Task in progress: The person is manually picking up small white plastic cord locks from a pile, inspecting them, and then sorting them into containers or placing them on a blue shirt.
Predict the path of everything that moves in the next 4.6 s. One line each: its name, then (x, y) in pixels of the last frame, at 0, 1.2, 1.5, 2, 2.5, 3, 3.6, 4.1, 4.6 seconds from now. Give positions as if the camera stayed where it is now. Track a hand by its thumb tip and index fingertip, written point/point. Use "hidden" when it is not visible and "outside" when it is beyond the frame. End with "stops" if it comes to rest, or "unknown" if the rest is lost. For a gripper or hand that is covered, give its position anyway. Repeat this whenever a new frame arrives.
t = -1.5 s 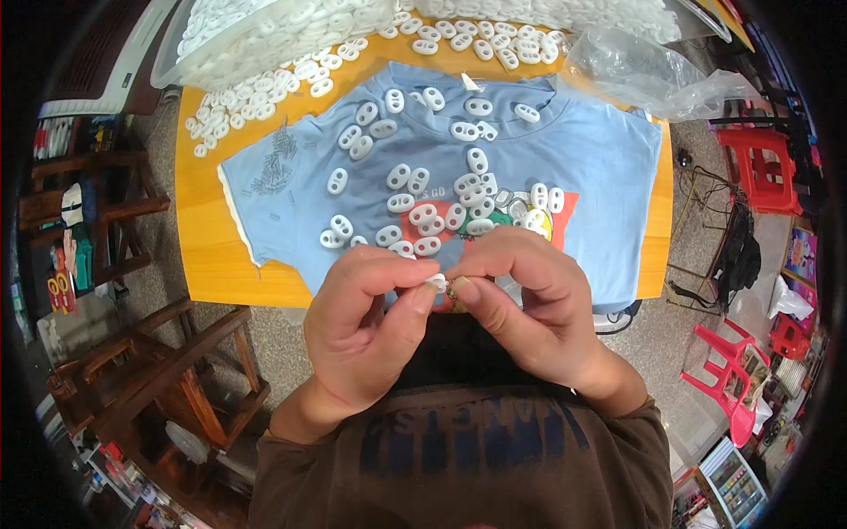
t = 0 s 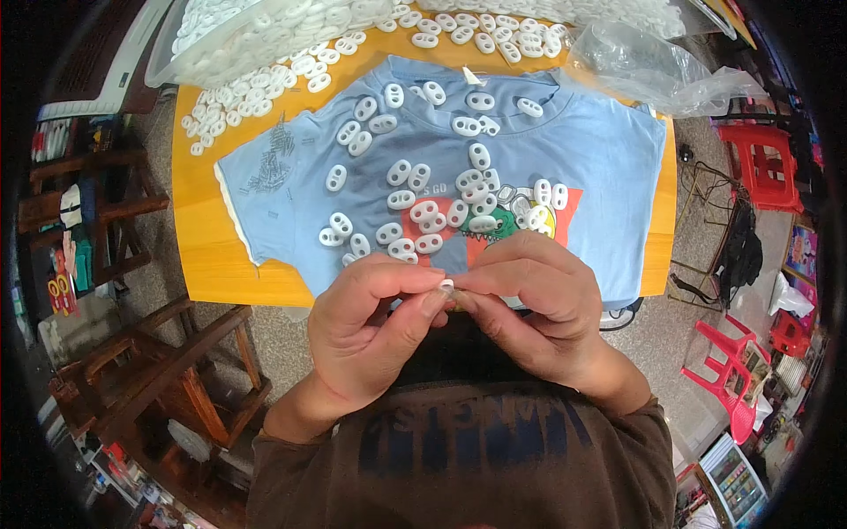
white cord lock plunger: (445, 284) (438, 274) (480, 289) (482, 284) (467, 283) (465, 286) (478, 284) (482, 283) (488, 280)
white oval cord lock shell: (537, 217) (581, 225) (572, 253) (521, 256) (515, 266) (522, 273) (530, 274) (522, 275) (507, 278)
small metal spring: hidden (452, 282) (494, 294) (487, 289) (480, 283) (485, 281) (491, 280) (493, 281) hidden
left hand: (436, 300)/(433, 277) (428, 280)/(425, 249) (466, 290)/(467, 259) (471, 292)/(462, 263) (458, 287)/(449, 263) (454, 290)/(445, 268) (466, 288)/(457, 264) (471, 289)/(467, 266) (475, 287)/(471, 266)
right hand: (469, 303)/(466, 281) (571, 243)/(578, 225) (569, 259)/(560, 232) (533, 251)/(511, 243) (523, 277)/(503, 243) (528, 288)/(500, 255) (535, 284)/(517, 247) (526, 282)/(511, 253) (518, 282)/(502, 253)

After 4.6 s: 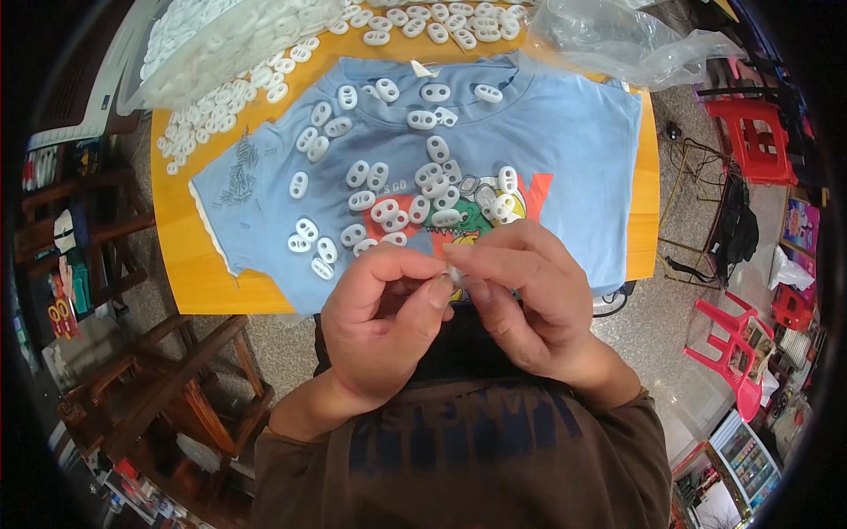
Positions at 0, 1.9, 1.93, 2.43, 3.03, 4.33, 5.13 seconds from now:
white oval cord lock shell: (458, 275) (471, 316) (471, 316) (466, 309) (243, 342) (318, 191) (318, 191)
left hand: (438, 285)/(431, 264) (468, 333)/(449, 298) (468, 333)/(449, 298) (455, 320)/(440, 287) (244, 343)/(238, 336) (322, 234)/(317, 207) (338, 110)/(338, 89)
right hand: (481, 277)/(456, 249) (487, 336)/(450, 287) (487, 335)/(450, 287) (488, 334)/(446, 276) (523, 231)/(514, 203) (499, 231)/(497, 204) (495, 238)/(492, 211)

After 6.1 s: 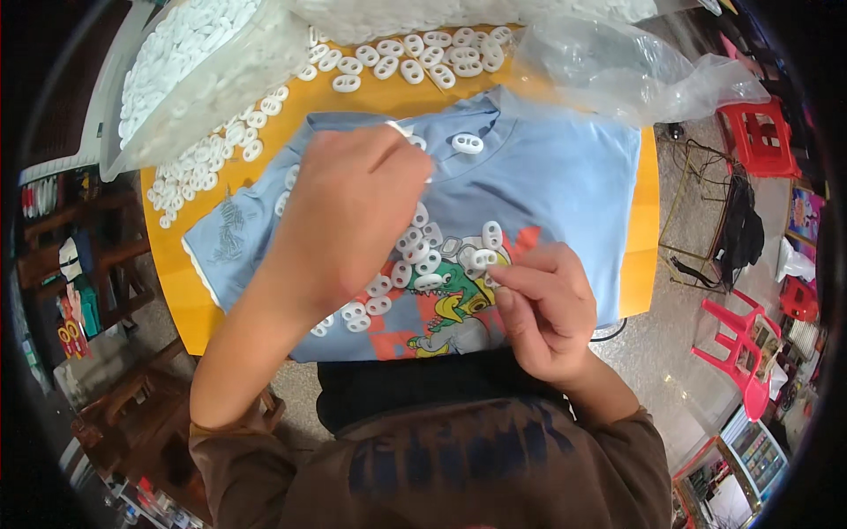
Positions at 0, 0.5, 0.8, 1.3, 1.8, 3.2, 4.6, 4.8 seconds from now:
white cord lock plunger: (388, 234) (352, 300) (257, 304) hidden hidden hidden hidden hidden
white two-hole cord lock: (343, 196) (356, 215) stops
small metal spring: hidden hidden hidden hidden hidden (227, 260) (226, 281) (227, 300)
left hand: (408, 192)/(413, 177) (344, 314)/(334, 289) (268, 311)/(254, 301) (234, 275)/(225, 264) (235, 278)/(224, 268) (220, 292)/(206, 274) (225, 286)/(221, 279) (232, 307)/(221, 296)
right hand: (496, 296)/(497, 273) (515, 247)/(507, 215) (503, 250)/(497, 214) (256, 196)/(236, 180) (243, 192)/(236, 185) (238, 259)/(230, 246) (229, 277)/(231, 270) (229, 310)/(226, 294)

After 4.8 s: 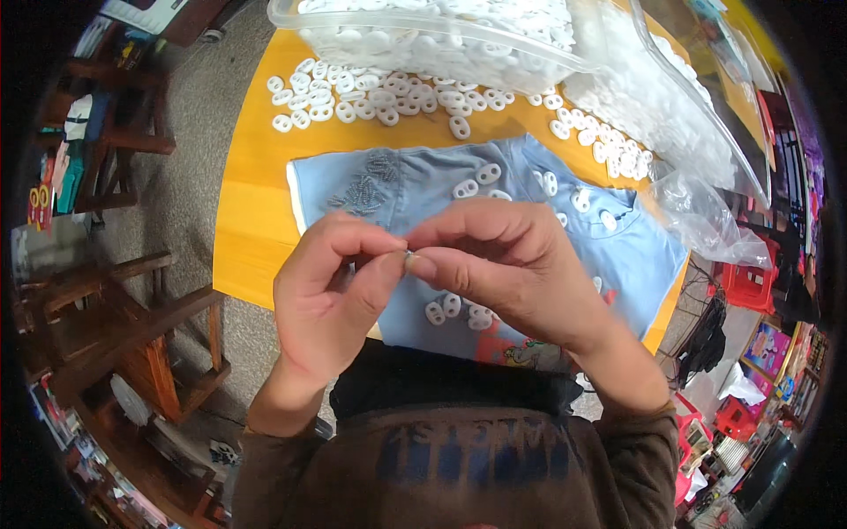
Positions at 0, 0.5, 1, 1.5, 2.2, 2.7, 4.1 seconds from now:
white cord lock plunger: hidden hidden hidden (487, 346) (499, 345) (497, 343) (505, 332)
small metal spring: (408, 253) (476, 324) (498, 345) (505, 344) (511, 340) (512, 340) (519, 333)
left hand: (399, 261)/(392, 245) (460, 330)/(457, 319) (470, 349)/(468, 335) (479, 351)/(481, 324) (484, 350)/(490, 331) (485, 347)/(493, 331) (496, 341)/(501, 319)
right hand: (424, 266)/(410, 245) (492, 338)/(478, 328) (506, 360)/(507, 345) (515, 352)/(514, 343) (521, 348)/(522, 341) (526, 347)/(524, 340) (523, 345)/(526, 334)

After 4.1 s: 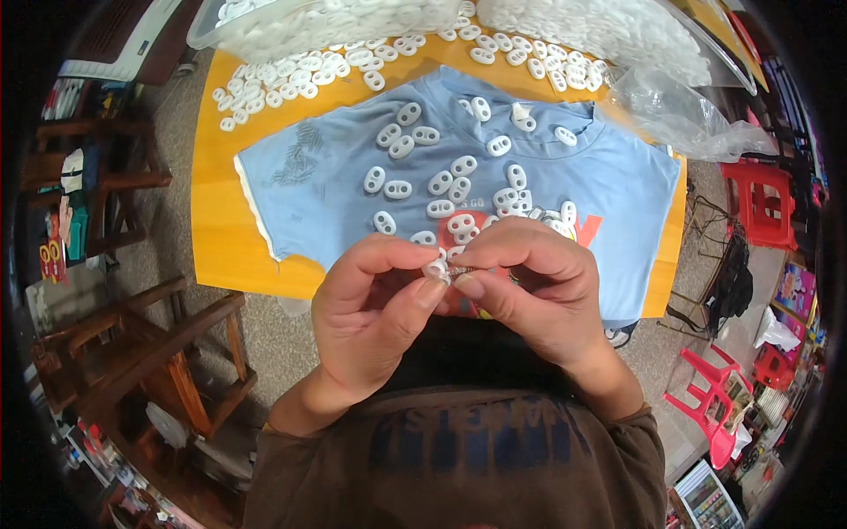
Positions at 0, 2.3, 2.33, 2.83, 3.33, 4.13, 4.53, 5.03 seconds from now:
white cord lock plunger: (437, 270) (338, 254) (334, 255) (337, 255) hidden hidden hidden (417, 282)
left hand: (430, 283)/(426, 255) (333, 258)/(322, 238) (331, 258)/(320, 238) (333, 262)/(320, 241) (297, 232)/(297, 210) (310, 234)/(304, 209) (304, 227)/(301, 209) (406, 297)/(405, 264)
right hand: (467, 285)/(462, 269) (363, 192)/(355, 183) (360, 189)/(349, 180) (390, 246)/(375, 233) (397, 247)/(370, 225) (399, 256)/(371, 227) (392, 235)/(379, 221) (455, 291)/(464, 263)

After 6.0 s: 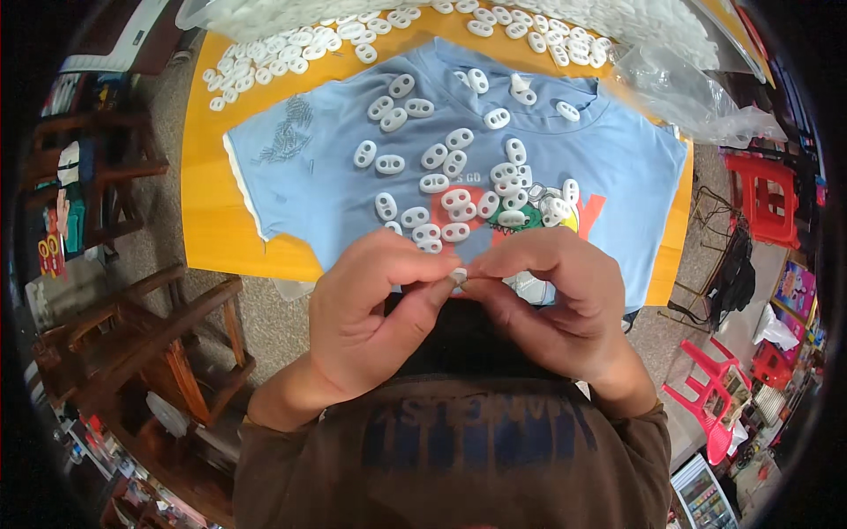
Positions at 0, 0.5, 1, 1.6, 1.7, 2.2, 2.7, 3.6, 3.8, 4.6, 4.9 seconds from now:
white cord lock plunger: (458, 276) (459, 276) (453, 259) (457, 273) (459, 275) (433, 235) (405, 244) (517, 253) (507, 241) stops
white oval cord lock shell: (515, 151) (515, 151) (515, 151) (515, 151) (515, 151) (515, 151) (530, 170) (563, 218) (554, 215) (549, 213) (543, 215)
small metal spring: (472, 278) (472, 272) (472, 266) hidden hidden hidden hidden hidden (522, 240) hidden hidden
left hand: (441, 287)/(450, 269) (445, 278)/(447, 261) (445, 275)/(442, 251) (448, 284)/(443, 263) (447, 285)/(444, 266) (422, 245)/(416, 218) (395, 253)/(392, 221) (503, 258)/(504, 230) (497, 248)/(493, 215) stops
right hand: (485, 287)/(486, 275) (485, 282)/(491, 268) (479, 290)/(492, 258) (475, 283)/(479, 274) (475, 284)/(479, 276) (527, 172)/(542, 167) (540, 144)/(542, 136) (586, 219)/(562, 189) (580, 222)/(557, 190) (566, 240)/(555, 205) (551, 251)/(557, 207)

